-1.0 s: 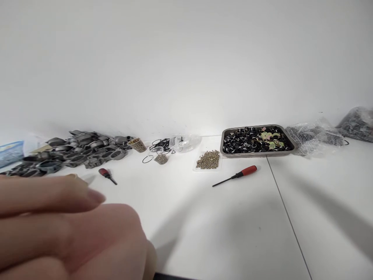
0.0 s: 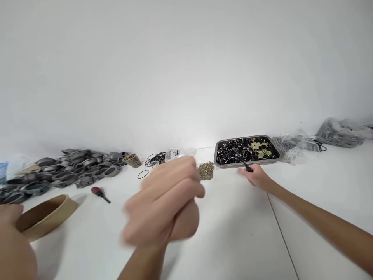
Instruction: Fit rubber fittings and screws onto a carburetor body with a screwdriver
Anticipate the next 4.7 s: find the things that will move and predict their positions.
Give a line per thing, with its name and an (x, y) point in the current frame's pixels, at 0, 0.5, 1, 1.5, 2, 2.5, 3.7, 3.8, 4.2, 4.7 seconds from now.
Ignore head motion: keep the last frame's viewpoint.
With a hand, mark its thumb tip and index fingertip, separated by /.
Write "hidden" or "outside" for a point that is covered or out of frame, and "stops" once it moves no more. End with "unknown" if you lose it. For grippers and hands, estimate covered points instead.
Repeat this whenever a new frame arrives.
red-handled screwdriver: (248, 168) (256, 183) (255, 186) (254, 187) (254, 190) (252, 194) (252, 192) (252, 190) (254, 184) (253, 183)
left hand: (190, 184)/(198, 205) (227, 186)/(230, 183) (231, 180)/(233, 184) (233, 182)/(236, 187) (238, 187)/(243, 192) (238, 189)/(243, 194) (239, 184)/(241, 187) (236, 181)/(239, 182) (239, 182)/(237, 179) (238, 178)/(233, 179)
right hand: (237, 169)/(251, 176) (252, 180)/(263, 192) (258, 187)/(261, 193) (255, 186)/(261, 191) (255, 188)/(260, 194) (258, 192)/(259, 197) (257, 190)/(259, 194) (257, 189)/(259, 194) (258, 186)/(260, 192) (254, 186)/(259, 189)

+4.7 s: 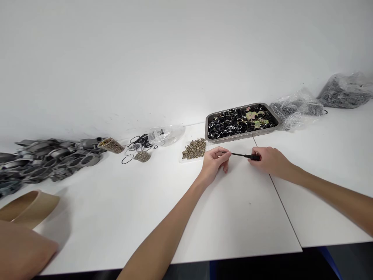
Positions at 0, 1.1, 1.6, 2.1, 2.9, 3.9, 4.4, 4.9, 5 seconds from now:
red-handled screwdriver: (249, 156) (242, 147) stops
left hand: (234, 152)/(228, 154) (229, 149)/(223, 151) stops
right hand: (252, 159)/(257, 161) (260, 145)/(255, 141) (259, 146)/(255, 141) (258, 145)/(254, 142) (257, 142)/(254, 145) (254, 136)/(254, 150) (254, 137)/(254, 150) (252, 140)/(257, 147) (253, 140)/(257, 147)

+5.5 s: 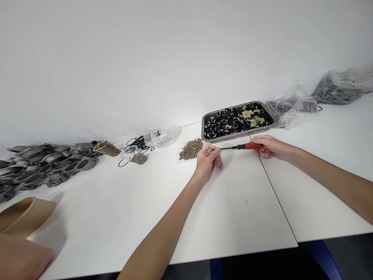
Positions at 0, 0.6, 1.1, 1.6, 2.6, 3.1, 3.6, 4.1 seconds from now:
right hand: (251, 141)/(255, 146) (250, 141)/(254, 146) (249, 142)/(252, 144) (249, 144)/(251, 143) stops

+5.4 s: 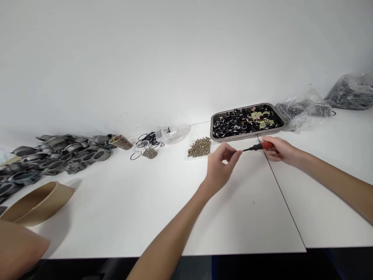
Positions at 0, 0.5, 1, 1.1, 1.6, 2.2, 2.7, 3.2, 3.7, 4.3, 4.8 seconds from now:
red-handled screwdriver: (254, 148) (252, 166) (249, 169) (249, 170) (250, 172) (252, 172) (253, 172) (253, 172) (257, 174) (263, 175) (263, 176)
left hand: (242, 150)/(234, 157) (266, 178)/(254, 187) (267, 179)/(254, 188) (267, 180)/(254, 189) (270, 183)/(258, 191) (268, 183)/(264, 187) (269, 185)/(263, 189) (269, 185)/(264, 189) (269, 191)/(269, 197) (270, 197)/(268, 201) (272, 198)/(267, 203)
right hand: (260, 138)/(269, 147) (255, 145)/(265, 156) (251, 150)/(258, 154) (251, 150)/(257, 152) (250, 152)/(255, 151) (255, 156)/(255, 154) (257, 158)/(254, 155) (256, 157)/(255, 155) (257, 151)/(257, 150) (258, 151)/(256, 150) (254, 155)/(254, 154)

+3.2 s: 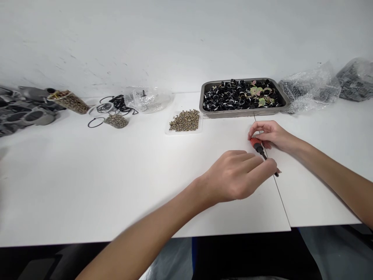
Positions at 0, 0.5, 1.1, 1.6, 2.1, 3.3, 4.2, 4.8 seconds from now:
red-handled screwdriver: (262, 152) (265, 155) (271, 157) (269, 158) (266, 158) (282, 168) (309, 170) (309, 170)
gray metal carburetor body: hidden hidden (78, 136) (78, 136) (78, 136) (81, 131) (199, 131) (241, 149)
left hand: (273, 169)/(264, 173) (266, 176)/(264, 182) (265, 181)/(260, 185) (265, 182)/(259, 186) (254, 180)/(257, 178) (95, 128)/(80, 121) (218, 132)/(206, 112) (250, 148)/(240, 122)
right hand: (253, 139)/(251, 136) (255, 132)/(254, 130) (256, 132)/(254, 130) (249, 136)/(249, 135) (253, 134)/(250, 135) (253, 133)/(251, 138) (252, 136)/(249, 127) (247, 146)/(241, 137)

